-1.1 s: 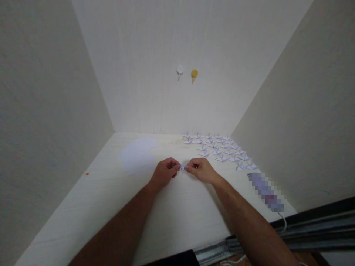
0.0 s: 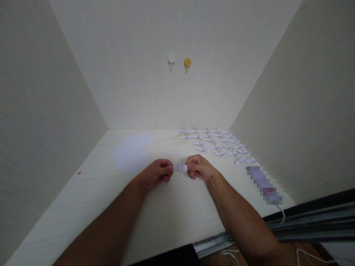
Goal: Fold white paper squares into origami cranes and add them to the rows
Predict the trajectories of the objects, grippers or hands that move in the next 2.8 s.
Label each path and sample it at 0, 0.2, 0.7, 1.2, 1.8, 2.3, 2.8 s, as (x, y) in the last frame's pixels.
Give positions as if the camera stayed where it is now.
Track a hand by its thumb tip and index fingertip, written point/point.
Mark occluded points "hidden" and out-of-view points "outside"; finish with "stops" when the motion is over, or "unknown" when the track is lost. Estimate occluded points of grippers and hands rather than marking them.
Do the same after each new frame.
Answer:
white origami crane: (180, 168) (178, 172) (177, 160) (176, 156) (180, 149) (186, 144) (186, 144)
left hand: (175, 169)/(171, 171) (172, 170)/(170, 174) (170, 163)/(167, 168) (172, 159)/(170, 163) (168, 153)/(168, 149) (170, 156)/(170, 153) (169, 156)/(170, 153)
right hand: (189, 166)/(188, 169) (188, 168)/(186, 171) (189, 160)/(186, 164) (191, 152)/(189, 153) (188, 149)/(187, 152) (191, 145)/(191, 145) (191, 144)/(192, 144)

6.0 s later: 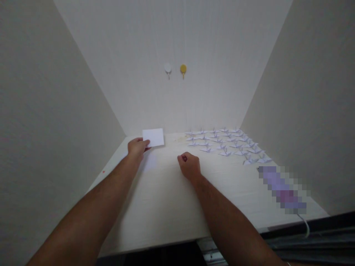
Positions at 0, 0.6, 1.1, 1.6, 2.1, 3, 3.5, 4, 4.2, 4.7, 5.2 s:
white paper square: (154, 137) (171, 159) (166, 169) (169, 167) (170, 172) (171, 173) (171, 173) (170, 176) (170, 176) (167, 171) (164, 165)
left hand: (151, 143)/(147, 140) (163, 164)/(159, 162) (161, 163)/(160, 159) (168, 167)/(164, 167) (166, 166)/(164, 164) (166, 165)/(165, 166) (165, 165)/(164, 167) (166, 166)/(163, 170) (166, 165)/(163, 170) (162, 161)/(160, 165) (157, 159)/(156, 162)
right hand: (180, 156)/(180, 159) (176, 159)/(183, 163) (174, 161)/(176, 165) (171, 163)/(173, 164) (169, 167)/(173, 168) (169, 168)/(173, 169) (168, 167)/(174, 170) (171, 162)/(174, 170) (172, 161)/(173, 168) (169, 165)/(174, 171) (169, 168)/(173, 172)

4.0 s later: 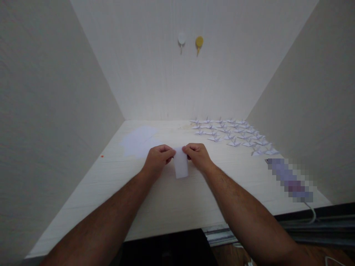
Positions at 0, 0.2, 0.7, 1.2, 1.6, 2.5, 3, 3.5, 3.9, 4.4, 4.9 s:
white paper square: (181, 162) (181, 162) (177, 157) (173, 151) (171, 150) (175, 165) (174, 162) (171, 157) (169, 161) (169, 161) (175, 159)
left hand: (176, 151)/(173, 156) (176, 151)/(173, 156) (172, 147)/(169, 151) (167, 144)/(165, 147) (164, 143)/(162, 146) (177, 154)/(176, 156) (168, 145)/(169, 147) (170, 147)/(167, 151) (169, 149)/(164, 151) (173, 150)/(172, 153) (174, 152)/(175, 153)
right hand: (182, 147)/(185, 156) (183, 147)/(184, 154) (180, 150)/(183, 158) (178, 154)/(182, 159) (177, 153)/(183, 162) (175, 158)/(184, 165) (178, 157)/(186, 163) (178, 157)/(182, 165) (180, 158)/(175, 149) (177, 162)/(178, 162) (179, 153)/(181, 156)

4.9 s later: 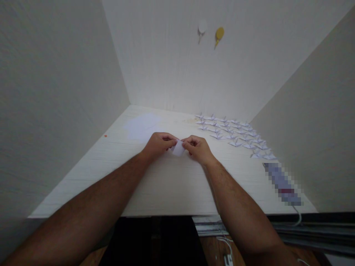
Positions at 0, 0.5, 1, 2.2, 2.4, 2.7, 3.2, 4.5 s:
white paper square: (178, 149) (180, 149) (180, 150) (179, 145) (181, 142) (181, 142) (176, 139) (177, 139)
left hand: (178, 142)/(178, 143) (179, 144)/(179, 144) (179, 145)/(179, 145) (178, 139)/(178, 140) (178, 138)/(178, 138) (178, 137)/(177, 138) (171, 135)/(171, 136) (174, 136)/(173, 136)
right hand: (183, 143)/(184, 146) (184, 143)/(185, 146) (184, 144)/(185, 146) (182, 141)/(186, 143) (183, 141)/(186, 137) (184, 139)/(187, 141) (189, 136)/(188, 138) (181, 141)/(181, 147)

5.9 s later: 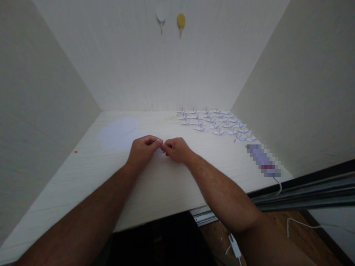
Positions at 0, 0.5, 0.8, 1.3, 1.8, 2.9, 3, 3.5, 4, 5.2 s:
left hand: (162, 142)/(162, 143) (161, 141)/(160, 143) (159, 140)/(159, 142) (156, 139)/(159, 142) (159, 140)/(160, 138) (158, 144)/(160, 143) (158, 145)/(160, 144) (160, 144)/(159, 146) (159, 144)/(158, 147) (157, 144)/(155, 146)
right hand: (161, 146)/(164, 153) (158, 146)/(161, 155) (159, 145)/(161, 154) (163, 143)/(166, 150) (164, 143)/(166, 141) (169, 134)/(169, 142) (169, 134)/(169, 143) (168, 135)/(168, 143) (163, 141)/(162, 142) (166, 147)/(161, 146)

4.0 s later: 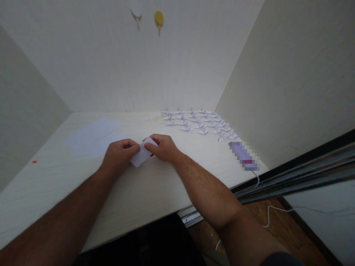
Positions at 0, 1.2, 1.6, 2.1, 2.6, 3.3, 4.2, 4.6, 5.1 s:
white paper square: (143, 152) (136, 157) (137, 156) (137, 156) (136, 156) (136, 155) (137, 156) (136, 155) (135, 159)
right hand: (143, 145)/(143, 145) (146, 150)/(140, 150) (148, 150)/(141, 150) (147, 150)/(144, 149) (148, 151)/(143, 150) (145, 150)/(143, 146) (144, 150)/(148, 151) (144, 149)/(150, 154) (144, 152)/(151, 159)

